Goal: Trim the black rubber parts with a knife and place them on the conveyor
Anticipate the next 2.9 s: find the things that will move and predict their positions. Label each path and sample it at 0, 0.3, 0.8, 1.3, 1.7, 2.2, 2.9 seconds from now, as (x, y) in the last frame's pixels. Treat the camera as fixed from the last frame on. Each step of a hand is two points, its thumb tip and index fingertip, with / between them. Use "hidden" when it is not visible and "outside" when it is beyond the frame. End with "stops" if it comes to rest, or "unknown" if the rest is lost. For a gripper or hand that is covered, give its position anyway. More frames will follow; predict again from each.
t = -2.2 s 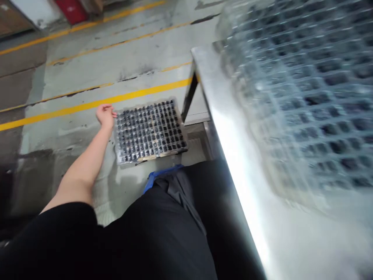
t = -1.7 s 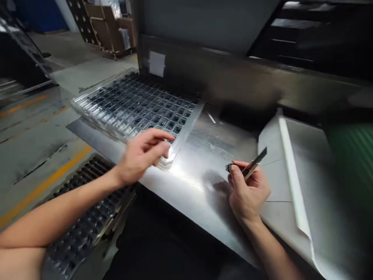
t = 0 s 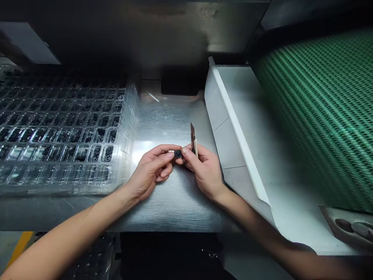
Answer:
utility knife with cream handle: (194, 142) (194, 143) (195, 144) (194, 146) (192, 144) (180, 150) (179, 150)
small black rubber part: (178, 154) (177, 153) (177, 152) (175, 151) (173, 149) (161, 139) (163, 140)
small black rubber part: hidden (159, 159) (159, 159) (157, 158) (156, 157) (144, 152) (145, 152)
left hand: (176, 153)/(180, 149) (178, 158)/(180, 147) (178, 154)/(180, 147) (177, 153)/(179, 146) (176, 151)/(176, 144) (163, 141)/(164, 132) (164, 142)/(166, 133)
right hand: (182, 148)/(181, 156) (181, 149)/(181, 157) (180, 152)/(180, 157) (177, 155)/(181, 155) (182, 151)/(182, 151) (178, 151)/(178, 156) (178, 151)/(179, 156)

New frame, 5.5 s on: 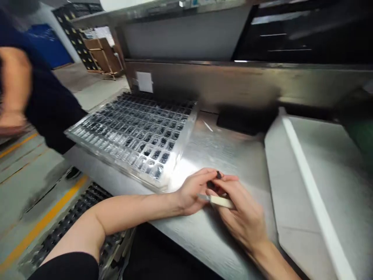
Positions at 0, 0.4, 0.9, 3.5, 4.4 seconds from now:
utility knife with cream handle: (218, 201) (229, 200) (245, 198) (256, 181) (231, 181)
small black rubber part: (219, 175) (219, 173) (213, 183) hidden hidden
small black rubber part: (210, 185) (219, 184) (227, 181) (232, 182) (220, 165)
left hand: (218, 170)/(217, 175) (220, 170)/(222, 176) (228, 174)/(227, 178) unknown
right hand: (211, 191)/(210, 182) (220, 188)/(217, 183) (227, 187)/(229, 182) (236, 181)/(231, 180) (234, 181)/(230, 186)

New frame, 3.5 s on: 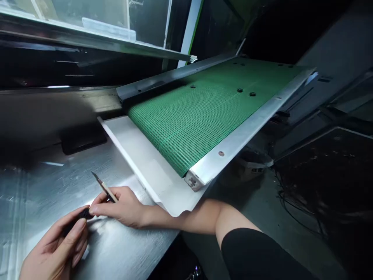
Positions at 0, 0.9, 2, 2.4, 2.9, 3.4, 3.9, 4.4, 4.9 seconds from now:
utility knife with cream handle: (106, 189) (88, 211) (89, 208) (92, 203) (89, 209) (89, 211) stops
small black rubber part: (87, 213) (55, 218) stops
right hand: (84, 212)/(92, 208) (86, 212)/(94, 214) (87, 210)/(95, 212) (90, 204)/(98, 206) (87, 212)/(94, 211) (87, 213)/(93, 213) stops

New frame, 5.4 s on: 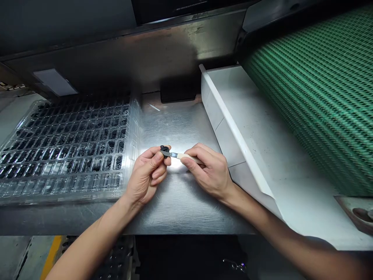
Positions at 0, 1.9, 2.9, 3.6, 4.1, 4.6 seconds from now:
utility knife with cream handle: (181, 156) (187, 148) hidden (186, 153) (185, 154) (185, 158)
right hand: (182, 157)/(185, 160) (186, 150)/(190, 157) unknown

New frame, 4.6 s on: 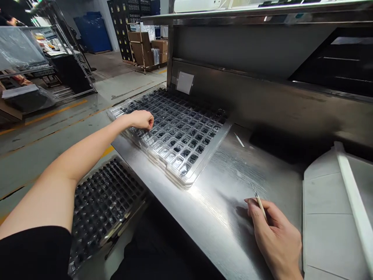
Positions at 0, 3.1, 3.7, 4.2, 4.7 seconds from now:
utility knife with cream handle: (260, 205) hidden hidden hidden (237, 190)

